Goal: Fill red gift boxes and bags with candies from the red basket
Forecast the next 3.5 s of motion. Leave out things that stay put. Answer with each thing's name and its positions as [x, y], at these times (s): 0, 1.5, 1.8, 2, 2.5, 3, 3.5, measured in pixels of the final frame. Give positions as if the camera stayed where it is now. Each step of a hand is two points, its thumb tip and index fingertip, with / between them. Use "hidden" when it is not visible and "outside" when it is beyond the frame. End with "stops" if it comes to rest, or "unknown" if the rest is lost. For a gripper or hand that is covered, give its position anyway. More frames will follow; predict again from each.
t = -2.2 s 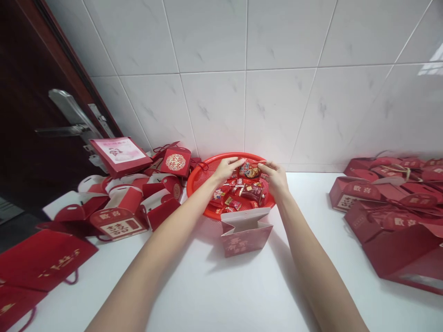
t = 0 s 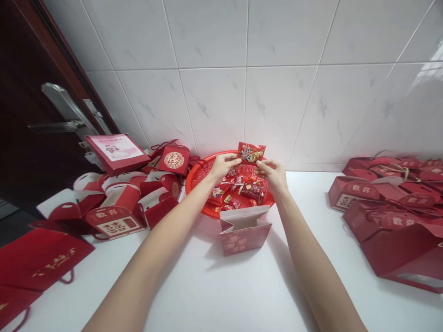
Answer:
red snack packet with gold print: [251, 153] [253, 162] [255, 162] [256, 161] [257, 161] [255, 162] [259, 160]
left hand: [246, 161]/[243, 159] [230, 169]/[229, 171] unknown
right hand: [254, 159]/[260, 164] [257, 164]/[262, 167] [259, 164]/[262, 167] [259, 163]/[263, 166] [261, 163]/[266, 164] [261, 163]/[265, 165] [265, 160]/[269, 163]

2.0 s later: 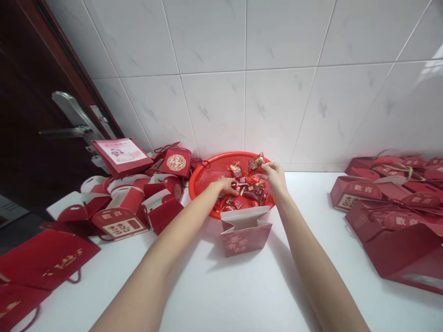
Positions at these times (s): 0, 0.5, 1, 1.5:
left hand: [238, 197]/[237, 184] [242, 182]/[240, 177] [239, 181]/[235, 175] [252, 201]/[257, 195]

